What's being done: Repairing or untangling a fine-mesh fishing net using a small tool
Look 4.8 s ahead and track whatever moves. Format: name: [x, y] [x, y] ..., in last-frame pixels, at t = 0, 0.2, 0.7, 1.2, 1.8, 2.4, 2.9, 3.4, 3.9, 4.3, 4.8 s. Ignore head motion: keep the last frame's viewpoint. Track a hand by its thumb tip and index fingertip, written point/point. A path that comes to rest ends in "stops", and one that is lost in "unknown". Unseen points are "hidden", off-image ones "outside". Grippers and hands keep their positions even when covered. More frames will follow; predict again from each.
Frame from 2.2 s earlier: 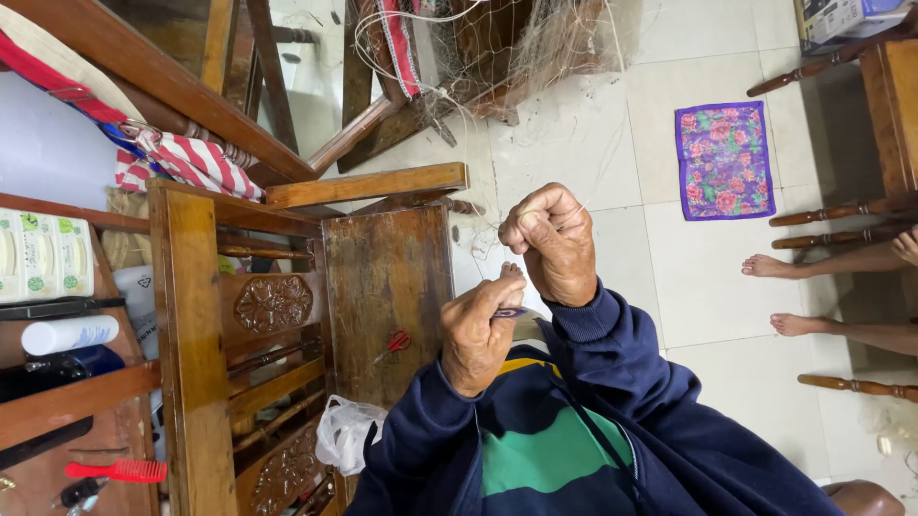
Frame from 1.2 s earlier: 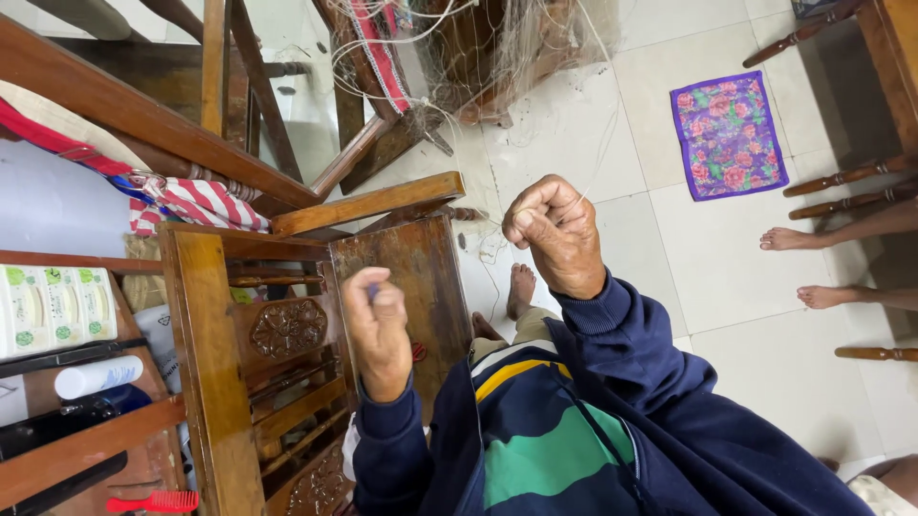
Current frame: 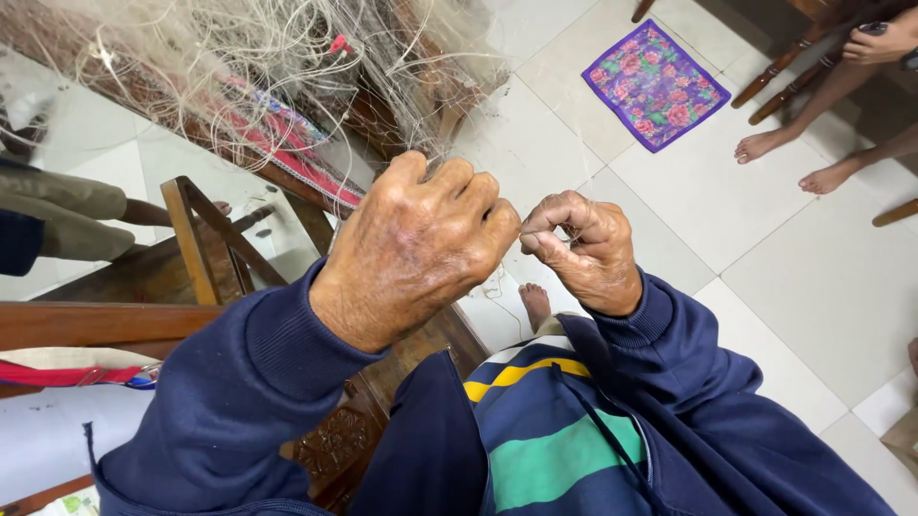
purple netting needle: [479, 270] [515, 236] [505, 247] [505, 258] [580, 361] [536, 424] [460, 360] [477, 347] [479, 350] [478, 355] [473, 360]
fine-mesh fishing net with white line: [359, 79] [363, 73] [351, 79] [347, 88] [347, 100] [357, 114] [365, 119] [370, 130] [368, 150] [361, 160] [356, 157]
left hand: [477, 200]/[473, 234] [474, 191]/[471, 228] [481, 212]/[471, 230] [495, 245]/[511, 235] [613, 392]/[625, 387] [541, 413]/[544, 403] [455, 375]/[471, 362] [471, 359]/[477, 347] [473, 361]/[482, 345] [473, 366]/[480, 349] [470, 369]/[476, 363]
right hand: [528, 233]/[531, 237] [540, 230]/[535, 232] [516, 239]/[514, 240] [496, 238]/[504, 243] [486, 251]/[497, 249] [503, 239]/[513, 239] [503, 239]/[512, 238] [491, 251]/[501, 251] [468, 274]/[474, 276] [448, 290]/[456, 292] [444, 285]/[454, 288]

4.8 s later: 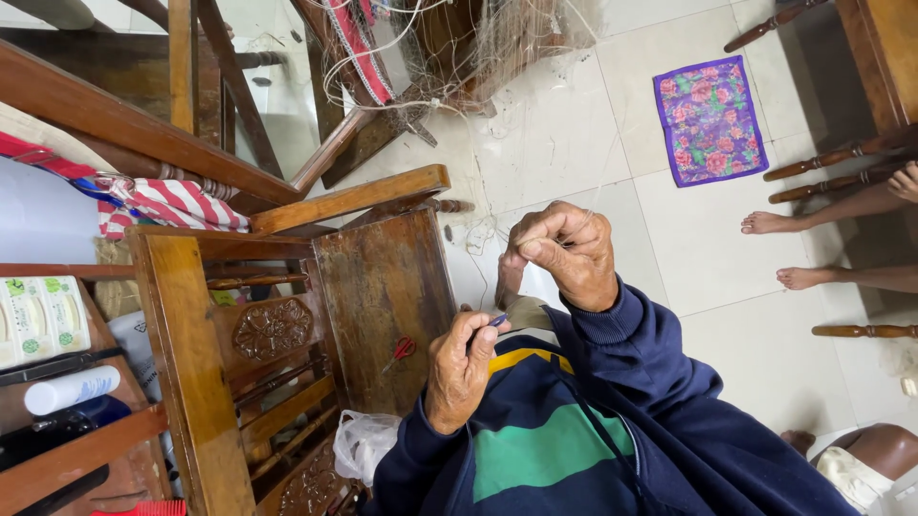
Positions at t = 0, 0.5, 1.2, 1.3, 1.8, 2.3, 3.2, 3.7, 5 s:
purple netting needle: [493, 322] [487, 318] [503, 333] [510, 332] [523, 331] [518, 338] [473, 292] [521, 269] [429, 210]
fine-mesh fishing net with white line: [499, 57] [487, 50] [487, 50] [486, 49] [490, 47] [496, 48] [494, 44] [502, 38] [504, 45]
left hand: [490, 331]/[493, 325] [485, 325]/[489, 318] [499, 339]/[509, 328] [507, 336]/[520, 327] [520, 335]/[527, 325] [516, 343]/[515, 338] [469, 300]/[484, 299] [524, 276]/[530, 276] [404, 181]/[429, 186]
right hand: [524, 243]/[526, 250] [514, 235]/[517, 238] [515, 232]/[519, 225] [517, 236]/[513, 232] [505, 227]/[513, 233] [514, 221]/[528, 232] [560, 183]/[540, 185] [558, 170]/[544, 161] [555, 226]/[554, 222]

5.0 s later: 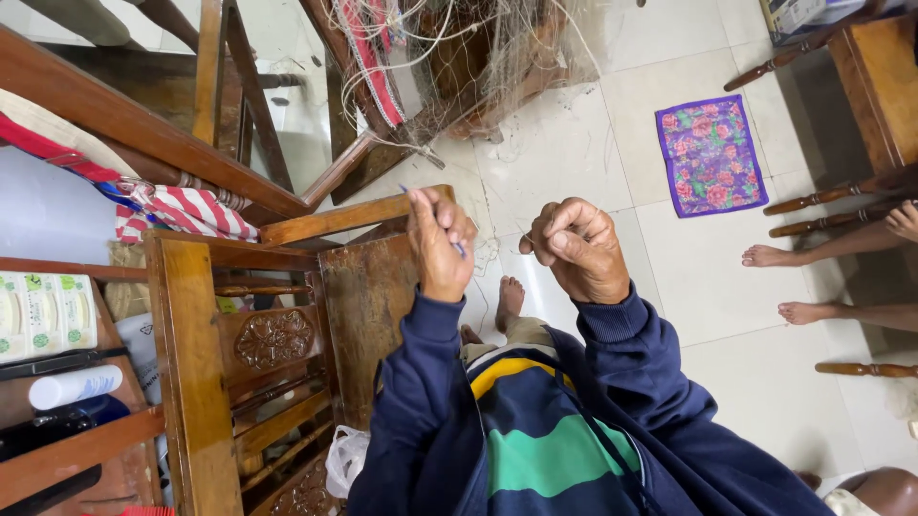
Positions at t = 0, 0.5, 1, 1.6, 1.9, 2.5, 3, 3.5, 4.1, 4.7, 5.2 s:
purple netting needle: [433, 222] [415, 218] [402, 245] [414, 243] [392, 245] [356, 257] [421, 245] stops
fine-mesh fishing net with white line: [509, 72] [520, 65] [504, 75] [498, 84] [494, 89] [487, 82] [496, 76] [501, 73] [504, 68] [505, 75] [493, 78]
left hand: [411, 194]/[435, 199] [417, 190]/[432, 189] [406, 229]/[421, 244] [414, 221]/[431, 231] [389, 225]/[403, 229] [333, 245]/[365, 249] [410, 278]/[439, 219] [439, 219]/[451, 230] [428, 225]/[439, 234] [424, 228]/[435, 230] [434, 228]/[445, 232]
right hand: [552, 240]/[551, 236] [575, 225]/[571, 224] [544, 221]/[542, 222] [552, 225]/[549, 222] [534, 221]/[533, 224] [526, 205]/[526, 204] [501, 216]/[502, 214] [511, 209]/[510, 208] [506, 215]/[502, 213] [501, 220]/[497, 218] [517, 223]/[508, 215]

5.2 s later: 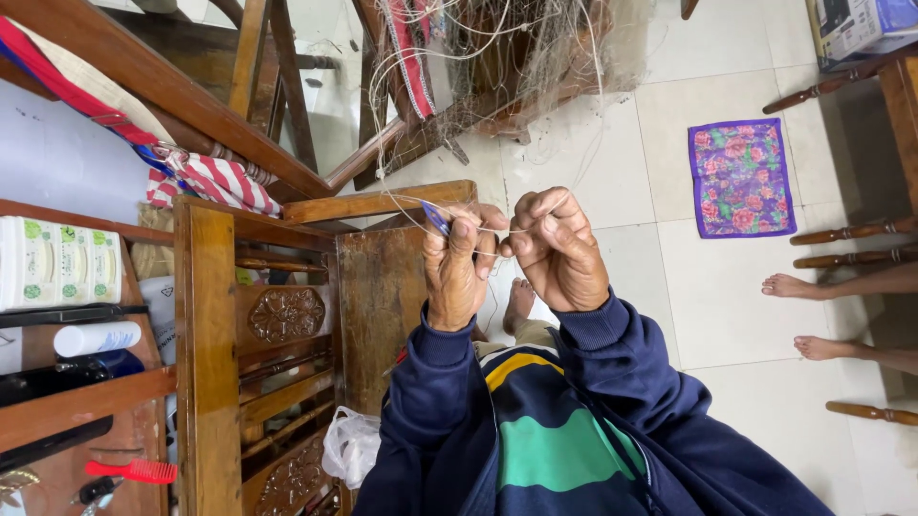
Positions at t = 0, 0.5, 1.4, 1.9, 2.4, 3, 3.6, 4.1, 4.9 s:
purple netting needle: [445, 228] [450, 228] [457, 215] [454, 198] [454, 223] [451, 247] [436, 296] [468, 273] [514, 240]
fine-mesh fishing net with white line: [538, 75] [553, 67] [538, 56] [542, 56] [538, 59] [536, 59] [542, 63] stops
left hand: [462, 219]/[472, 225] [462, 219]/[475, 225] [475, 197]/[486, 211] [475, 186]/[486, 186] [465, 228]/[485, 215] [447, 257]/[465, 256] [435, 302]/[437, 277] [502, 349]/[486, 343] [503, 252]/[508, 242]
right hand: [546, 222]/[537, 214] [527, 234]/[535, 207] [539, 214]/[537, 206] [541, 210]/[538, 202] [538, 210]/[536, 204] [537, 210]/[539, 203] [547, 207]/[547, 200] [549, 210]/[549, 205] [557, 212]/[556, 206]

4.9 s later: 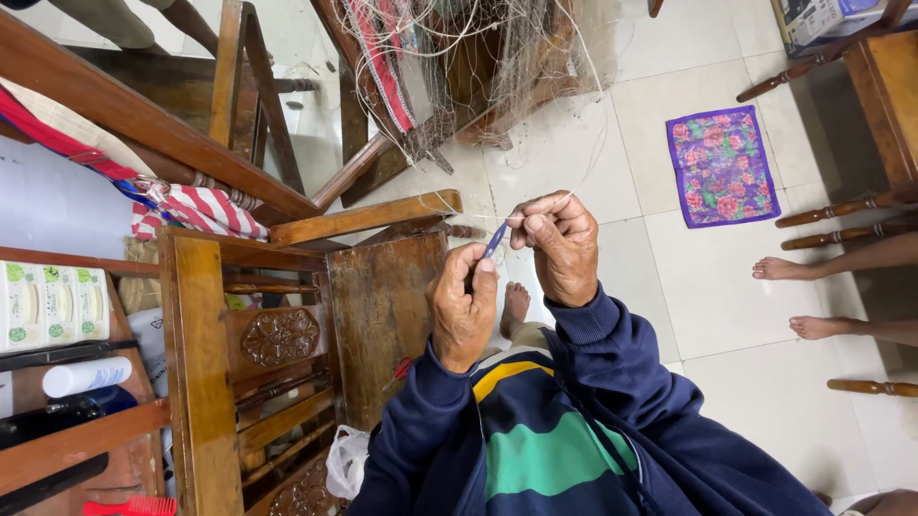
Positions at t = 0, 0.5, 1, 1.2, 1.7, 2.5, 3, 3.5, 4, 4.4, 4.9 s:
purple netting needle: [491, 247] [490, 243] [487, 242] [485, 252] [491, 176] [512, 139] [515, 144] [430, 292] [488, 252] [488, 239] [458, 202]
fine-mesh fishing net with white line: [509, 75] [508, 75] [510, 75] [511, 71] [518, 69] [520, 54] [519, 56] [513, 70] [497, 79] stops
left hand: [480, 259]/[485, 249] [480, 256]/[484, 245] [479, 251]/[481, 236] [471, 264]/[477, 247] [471, 178]/[484, 165] [501, 112]/[511, 141] [507, 112]/[522, 140] [423, 285]/[433, 281] [476, 260]/[481, 248] [476, 247]/[479, 239] [433, 202]/[442, 192]
right hand: [531, 216]/[530, 210] [529, 214]/[530, 210] [529, 218]/[530, 213] [533, 217]/[533, 212] [537, 225]/[538, 220] [543, 226]/[546, 222] [546, 231]/[549, 227] [555, 219]/[552, 213] [539, 221]/[537, 217] stops

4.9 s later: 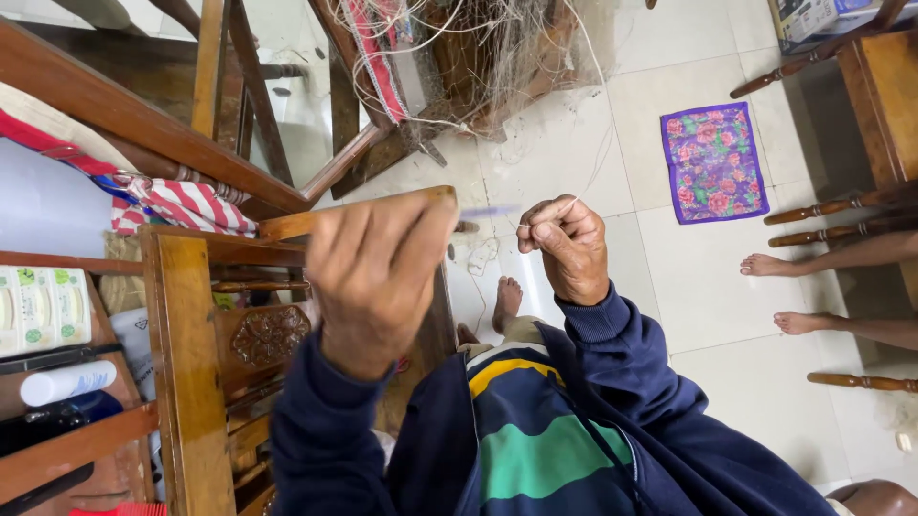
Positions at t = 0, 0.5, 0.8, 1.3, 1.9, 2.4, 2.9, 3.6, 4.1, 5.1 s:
purple netting needle: [470, 214] [514, 140] [506, 150] [220, 162] [501, 146] [542, 118] [565, 135] [571, 181] [562, 200] [552, 185]
fine-mesh fishing net with white line: [502, 69] [516, 50] [524, 46] [514, 51] [514, 52] [521, 42] [526, 31] [532, 41] stops
left hand: [445, 213]/[453, 202] [502, 108]/[523, 133] [500, 131]/[495, 128] [228, 164]/[224, 146] [484, 142]/[486, 132] [519, 92]/[515, 113] [556, 119]/[531, 119] [553, 157]/[528, 171] [554, 180]/[535, 176] [563, 190]/[559, 157]
right hand: [538, 226]/[536, 222] [550, 233]/[551, 229] [564, 227]/[563, 224] [588, 217]/[585, 217] [586, 221]/[584, 220] [587, 223]/[585, 222] [596, 225]/[594, 224] [604, 216]/[600, 218] [597, 211]/[595, 210] [566, 212]/[574, 216]

